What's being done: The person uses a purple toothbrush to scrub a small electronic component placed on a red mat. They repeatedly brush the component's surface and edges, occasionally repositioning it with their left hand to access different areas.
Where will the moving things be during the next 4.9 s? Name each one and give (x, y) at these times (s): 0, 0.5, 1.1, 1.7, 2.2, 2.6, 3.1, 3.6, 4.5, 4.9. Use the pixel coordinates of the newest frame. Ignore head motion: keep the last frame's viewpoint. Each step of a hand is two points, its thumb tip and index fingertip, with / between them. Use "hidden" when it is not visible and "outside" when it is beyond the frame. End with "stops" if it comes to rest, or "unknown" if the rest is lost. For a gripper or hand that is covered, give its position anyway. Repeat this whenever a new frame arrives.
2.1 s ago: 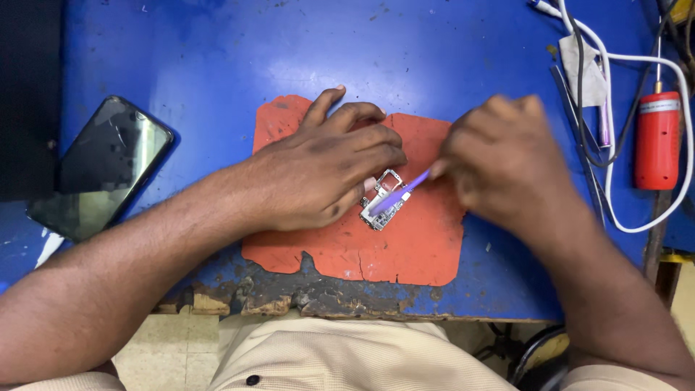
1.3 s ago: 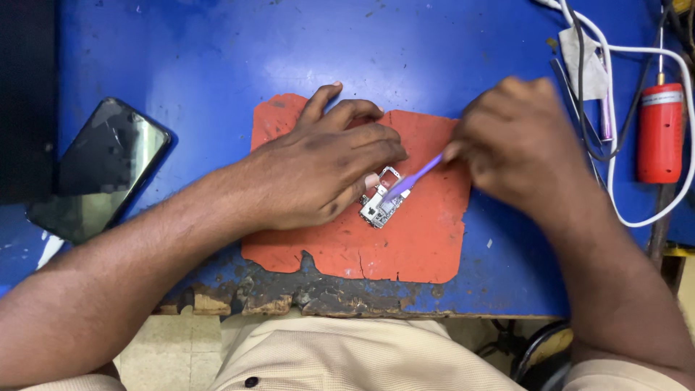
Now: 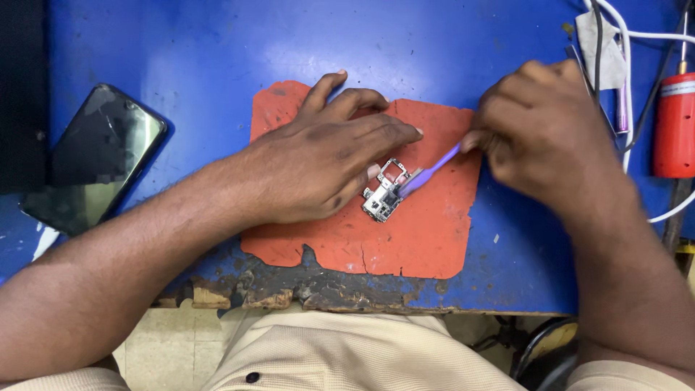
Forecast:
purple toothbrush: (443, 161) (418, 178) (401, 191) (395, 188) (395, 181) (411, 167) (396, 192) (423, 165) (419, 185) (441, 166)
left hand: (375, 172)/(409, 133) (375, 172)/(408, 133) (376, 174)/(406, 142) (373, 175)/(405, 143) (391, 177)/(406, 129) (388, 205)/(412, 127) (377, 209)/(409, 131) (382, 213)/(412, 121) (385, 192)/(409, 136) (378, 175)/(405, 148)
right hand: (459, 147)/(479, 143) (447, 156)/(459, 150) (451, 164)/(445, 161) (439, 165)/(437, 160) (435, 162)/(447, 158) (440, 163)/(447, 156) (442, 167)/(440, 163) (447, 161)/(447, 154) (454, 166)/(456, 162) (453, 153)/(461, 146)

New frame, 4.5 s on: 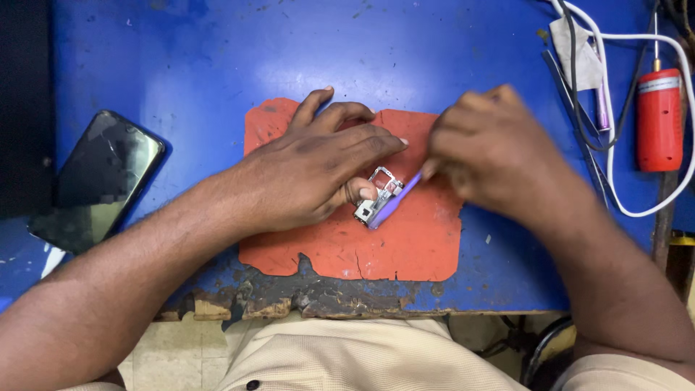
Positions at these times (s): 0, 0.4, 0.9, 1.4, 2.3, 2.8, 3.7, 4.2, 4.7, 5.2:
purple toothbrush: (409, 187) (430, 167) (421, 164) (381, 141) (346, 155) (359, 162) (363, 181) (357, 198) (346, 175) (339, 154)
left hand: (376, 195)/(397, 140) (369, 179)/(393, 151) (385, 168)/(423, 109) (326, 151)/(372, 124) (327, 150)/(343, 149) (336, 160)/(339, 158) (345, 168)/(347, 166) (347, 178)/(341, 177) (327, 166)/(337, 166) (295, 151)/(310, 147)
right hand: (442, 168)/(444, 163) (440, 154)/(447, 147) (448, 159)/(441, 137) (451, 104)/(467, 77) (419, 144)/(410, 130) (415, 148)/(407, 132) (416, 152)/(407, 135) (417, 151)/(406, 134) (410, 177)/(381, 151) (405, 201)/(380, 146)

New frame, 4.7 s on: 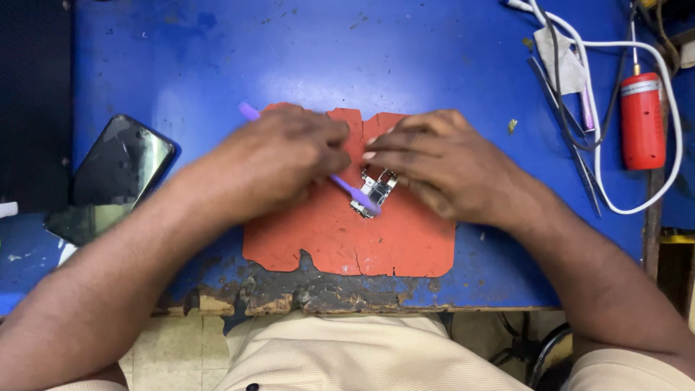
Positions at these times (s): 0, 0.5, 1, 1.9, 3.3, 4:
purple toothbrush: (340, 182) (333, 163) (349, 163) (342, 151) (347, 166) (340, 171)
small phone circuit board: (374, 192) (375, 195) (386, 173) stops
left hand: (322, 174)/(331, 174) (291, 161)/(305, 157) (323, 163)/(322, 156) (323, 153)/(327, 153) (321, 165)/(328, 162) (323, 164)/(330, 162)
right hand: (402, 184)/(373, 159) (397, 207)/(371, 154) (404, 196)/(389, 135) (404, 209)/(381, 158) (411, 203)/(382, 142) (416, 200)/(381, 154)

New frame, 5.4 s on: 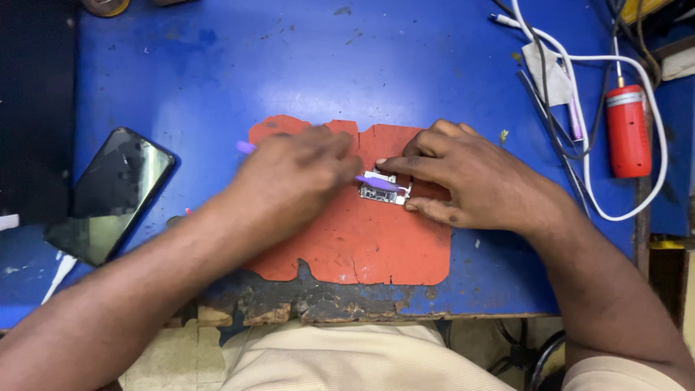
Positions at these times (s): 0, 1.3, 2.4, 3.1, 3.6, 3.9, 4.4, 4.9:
purple toothbrush: (362, 179) (356, 184) (349, 174) (367, 186) (368, 181) (373, 189) (367, 183) (366, 186)
right hand: (412, 208)/(382, 166) (413, 210)/(381, 167) (415, 209)/(382, 167) (415, 209)/(379, 164) (436, 158)/(426, 147) (433, 154)/(427, 143) (454, 115)/(447, 110) (633, 5)/outside

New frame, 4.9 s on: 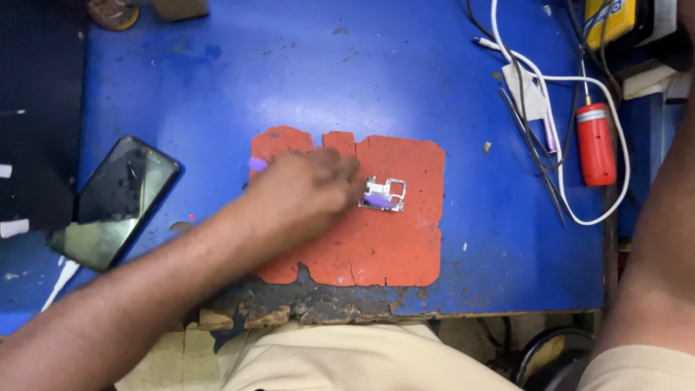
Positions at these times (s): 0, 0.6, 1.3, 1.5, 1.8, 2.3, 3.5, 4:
purple toothbrush: (368, 199) (369, 203) (370, 206) (360, 192) (360, 190) (362, 202) (351, 213) (436, 195)
left hand: (334, 195)/(340, 189) (335, 200)/(336, 194) (338, 202)/(341, 195) (331, 198)/(338, 191) (334, 196)/(340, 185) (334, 205)/(347, 196) (387, 233)/(381, 236) (352, 176)/(374, 138)
right hand: (595, 44)/(586, 36) (521, 98)/(510, 88) (585, 59)/(579, 37) (571, 77)/(560, 52) (464, 178)/(451, 160) (454, 168)/(450, 162) (403, 257)/(391, 244) (466, 200)/(465, 185)

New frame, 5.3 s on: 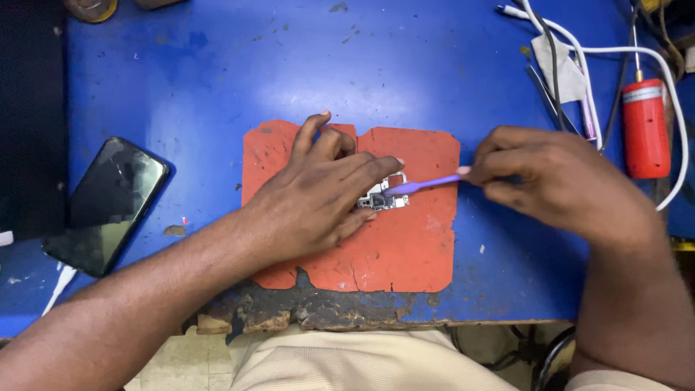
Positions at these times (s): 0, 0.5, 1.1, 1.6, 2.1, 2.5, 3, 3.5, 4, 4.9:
purple toothbrush: (440, 181) (403, 196) (408, 196) (425, 199) (399, 209) (407, 200) (413, 195) (405, 198) (410, 195) (426, 192)
small phone circuit board: (383, 194) (381, 195) (377, 200) (380, 199) (377, 197) stops
left hand: (365, 220)/(394, 166) (350, 216)/(399, 158) (343, 187)/(394, 146) (353, 190)/(398, 150) (359, 190)/(390, 152) (362, 193)/(388, 155) (361, 192)/(386, 159) (363, 197)/(389, 155) (361, 200)/(389, 158) (358, 197)/(389, 159)
right hand: (462, 199)/(449, 183) (452, 209)/(448, 194) (456, 212)/(448, 197) (458, 214)/(445, 200) (451, 222)/(438, 208) (451, 216)/(441, 200) (454, 214)/(441, 198) (449, 213)/(438, 201) (449, 211)/(437, 195) (450, 208)/(436, 194)

